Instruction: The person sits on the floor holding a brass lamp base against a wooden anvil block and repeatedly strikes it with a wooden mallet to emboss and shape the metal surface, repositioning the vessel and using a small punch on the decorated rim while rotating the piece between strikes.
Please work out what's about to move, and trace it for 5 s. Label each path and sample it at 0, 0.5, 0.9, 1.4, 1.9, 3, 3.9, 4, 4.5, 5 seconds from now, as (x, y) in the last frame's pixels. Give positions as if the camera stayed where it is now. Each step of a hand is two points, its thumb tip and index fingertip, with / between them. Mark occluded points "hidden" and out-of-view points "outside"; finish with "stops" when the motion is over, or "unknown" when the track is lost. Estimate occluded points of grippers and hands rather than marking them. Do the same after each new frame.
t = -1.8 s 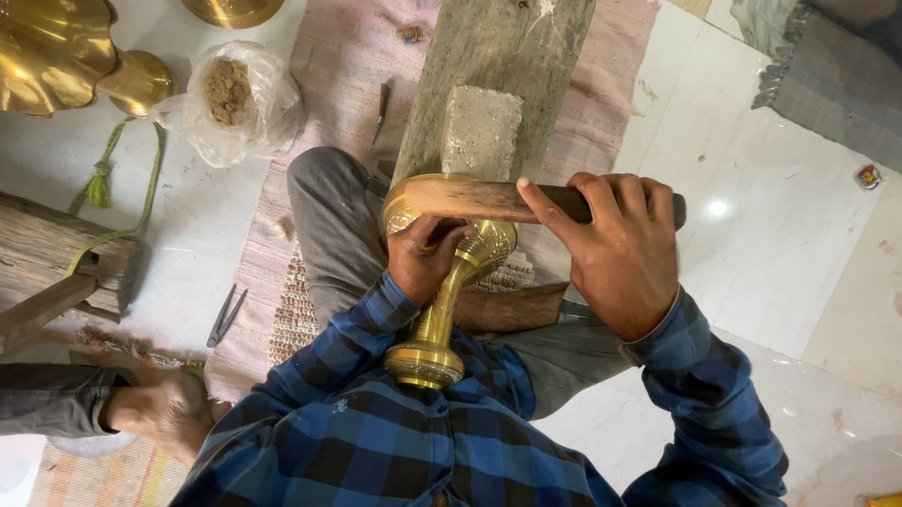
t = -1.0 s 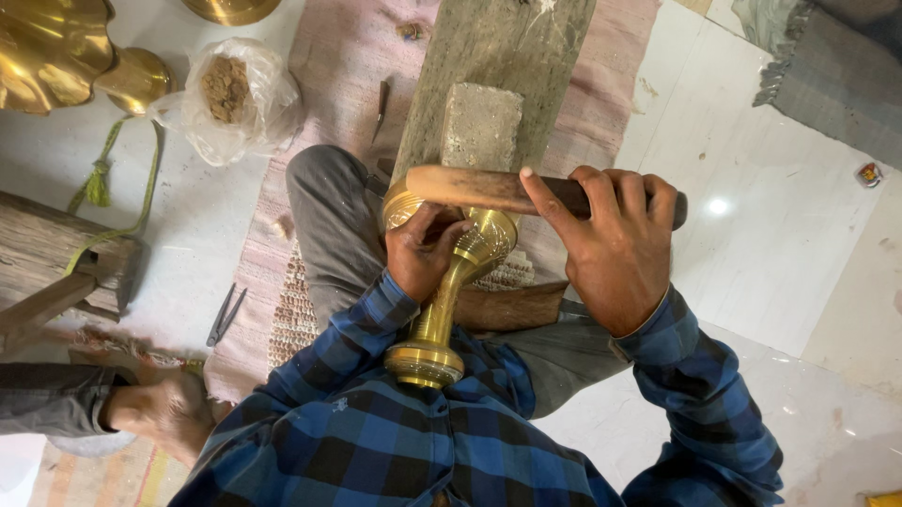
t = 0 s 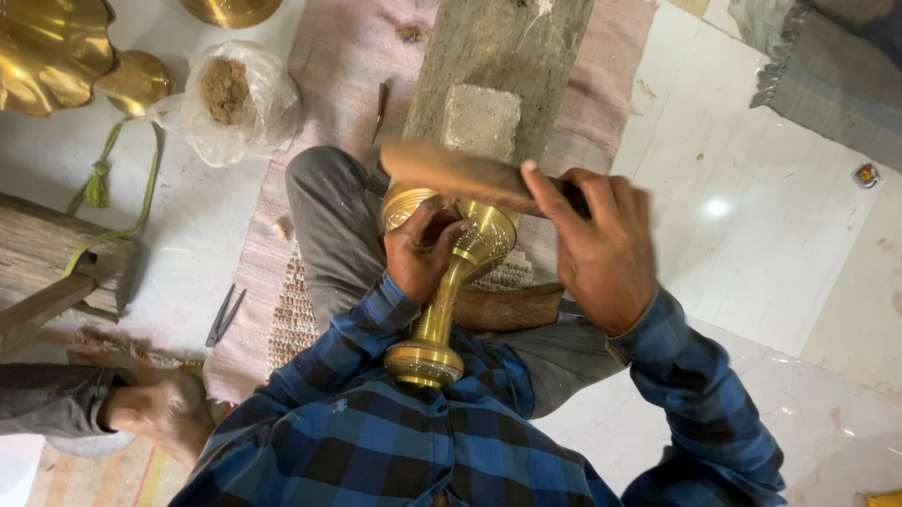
wooden mallet stick: (514, 186) (519, 193) (533, 200) (531, 203) (530, 208) (523, 211) (503, 202) (515, 209) (529, 211) (493, 220)
left hand: (463, 226)/(453, 197) (459, 229)/(451, 204) (460, 226)/(455, 204) (461, 228)/(455, 209) (457, 231)/(453, 213) (456, 233)/(452, 209) (456, 234)/(451, 219) (456, 234)/(454, 213) (457, 234)/(452, 218) (454, 237)/(449, 221)
right hand: (562, 213)/(527, 169) (566, 216)/(535, 173) (573, 219)/(526, 183) (570, 219)/(522, 188) (569, 222)/(521, 192) (564, 221)/(517, 193) (559, 225)/(527, 183) (554, 221)/(516, 190) (556, 227)/(516, 193) (548, 233)/(520, 196)

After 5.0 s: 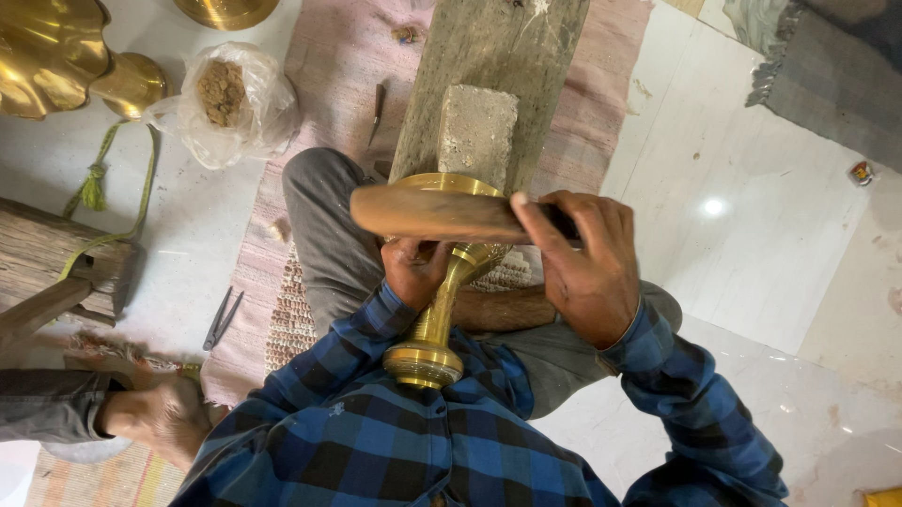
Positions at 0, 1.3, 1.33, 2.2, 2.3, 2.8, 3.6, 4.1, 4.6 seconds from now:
wooden mallet stick: (490, 220) (525, 297) (525, 298) (549, 297) (584, 305) (596, 301) (599, 299) (582, 295) (555, 288)
engraved brass lamp base: (444, 276) (430, 272) stops
left hand: (452, 237)/(447, 222) (495, 262)/(530, 249) (495, 263)/(530, 250) (488, 247)/(533, 249) (494, 254)/(528, 246) (488, 249)/(525, 242) (492, 251)/(524, 239) (490, 250)/(517, 243) (492, 250)/(526, 236)
right hand: (546, 233)/(517, 195) (516, 319)/(538, 285) (517, 318)/(540, 286) (539, 327)/(567, 296) (546, 327)/(593, 306) (555, 327)/(603, 303) (561, 326)/(606, 303) (555, 325)/(594, 298) (549, 325)/(577, 292)

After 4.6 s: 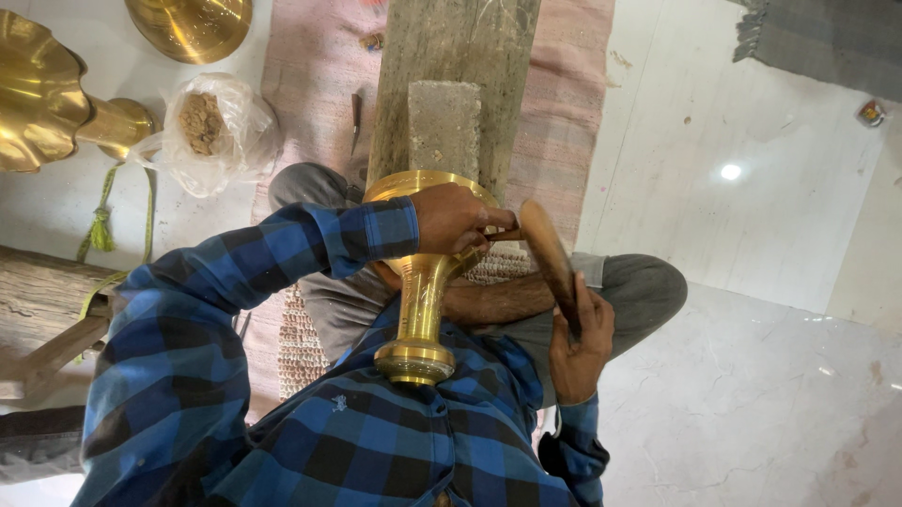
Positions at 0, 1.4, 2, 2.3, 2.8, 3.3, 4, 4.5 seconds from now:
wooden mallet stick: (557, 273) (584, 278) (581, 266) (610, 270) (623, 268) (619, 263) (569, 259) (557, 255)
left hand: (486, 243)/(518, 225) (487, 248)/(515, 225) (476, 247)/(511, 222) (478, 244)/(515, 227) (476, 244)/(512, 224) (479, 247)/(509, 224) (473, 234)/(507, 218) (468, 238)/(507, 218)
right hand: (556, 311)/(579, 275) (562, 308)/(584, 276) (578, 303)/(604, 266) (572, 304)/(621, 270) (583, 299)/(633, 268) (579, 296)/(624, 262) (577, 301)/(596, 259) (578, 302)/(589, 259)

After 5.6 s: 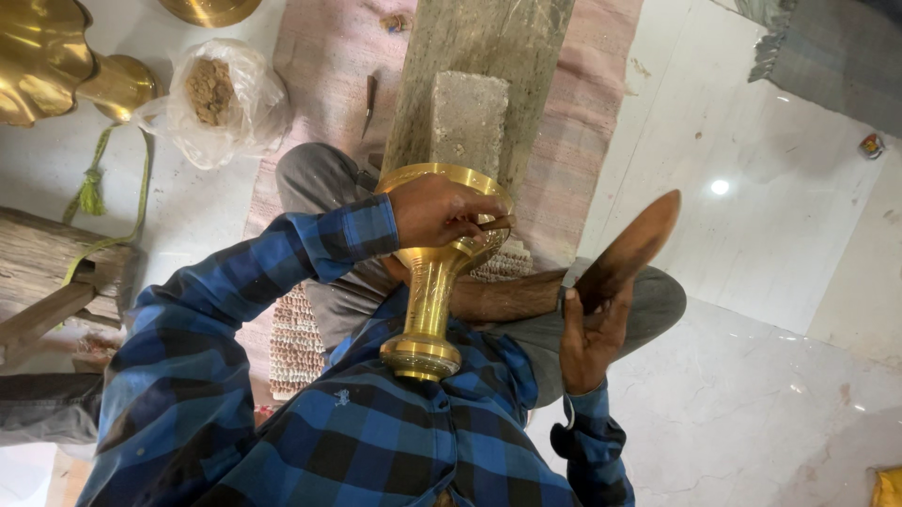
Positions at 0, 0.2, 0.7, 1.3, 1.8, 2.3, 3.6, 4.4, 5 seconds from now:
wooden mallet stick: (619, 262) (614, 253) (601, 247) (572, 243) (605, 238) (566, 242) (559, 224) (575, 213) (545, 207)
small metal punch: (495, 224) (495, 224) (494, 222) (486, 220) (482, 221) (479, 221) (465, 213) (457, 210) (454, 209)
left hand: (473, 230)/(510, 211) (474, 231)/(509, 211) (470, 230)/(506, 206) (466, 231)/(500, 208) (468, 232)/(497, 205) (467, 235)/(494, 208) (460, 227)/(482, 204) (454, 227)/(473, 198) (451, 228)/(467, 197)
right hand: (574, 292)/(607, 257) (575, 290)/(626, 255) (568, 285)/(609, 248) (571, 279)/(598, 240) (572, 281)/(624, 244) (566, 281)/(581, 244) (578, 268)/(593, 223) (569, 257)/(591, 207) (574, 251)/(577, 200)

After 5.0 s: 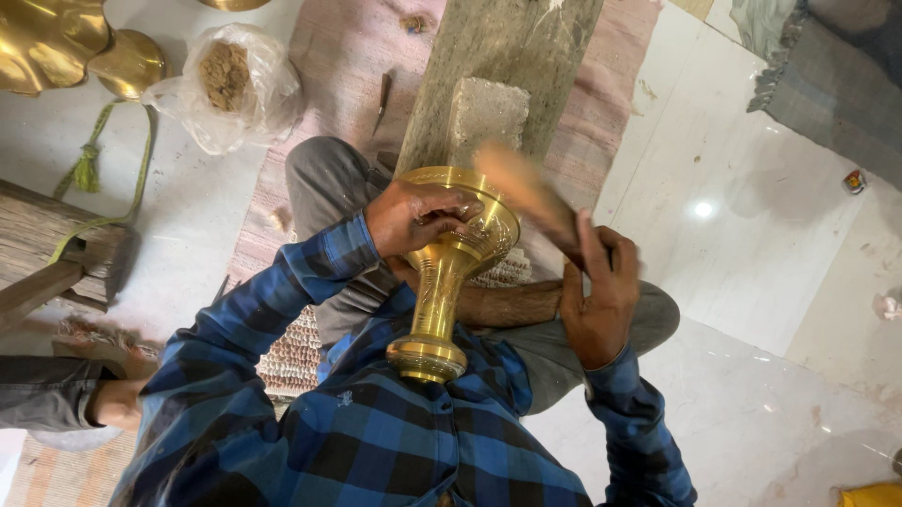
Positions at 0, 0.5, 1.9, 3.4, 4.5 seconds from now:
wooden mallet stick: (552, 217) (565, 214) (530, 205) (519, 193) (508, 202)
small metal punch: (461, 213) (457, 212) (447, 213) (437, 210) hidden
left hand: (456, 231)/(475, 202) (452, 227)/(468, 201) (450, 228)/(462, 198) (446, 226)/(453, 198) (441, 226)/(441, 205)
right hand: (576, 262)/(585, 212) (565, 256)/(590, 207) (573, 241)/(567, 198) (560, 233)/(553, 183) (556, 226)/(519, 192)

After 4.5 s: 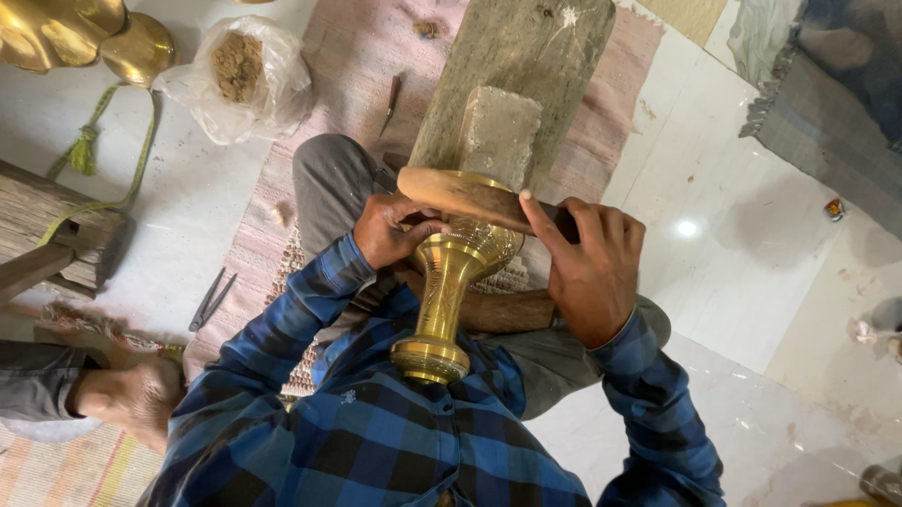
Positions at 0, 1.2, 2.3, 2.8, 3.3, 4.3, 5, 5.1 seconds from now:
wooden mallet stick: (513, 210) (508, 203) (495, 196) (498, 201) (495, 198) (468, 183) (457, 182) (486, 196)
left hand: (443, 230)/(444, 209) (437, 229)/(435, 210) (433, 229)/(435, 203) (431, 230)/(432, 215) (427, 227)/(429, 211) (427, 228)/(423, 204) (424, 228)/(421, 211) (424, 224)/(420, 212)
right hand: (558, 236)/(525, 200) (557, 231)/(520, 193) (541, 224)/(512, 187) (548, 228)/(504, 187) (554, 229)/(503, 188) (529, 226)/(504, 167) (528, 220)/(490, 172) (540, 228)/(486, 182)

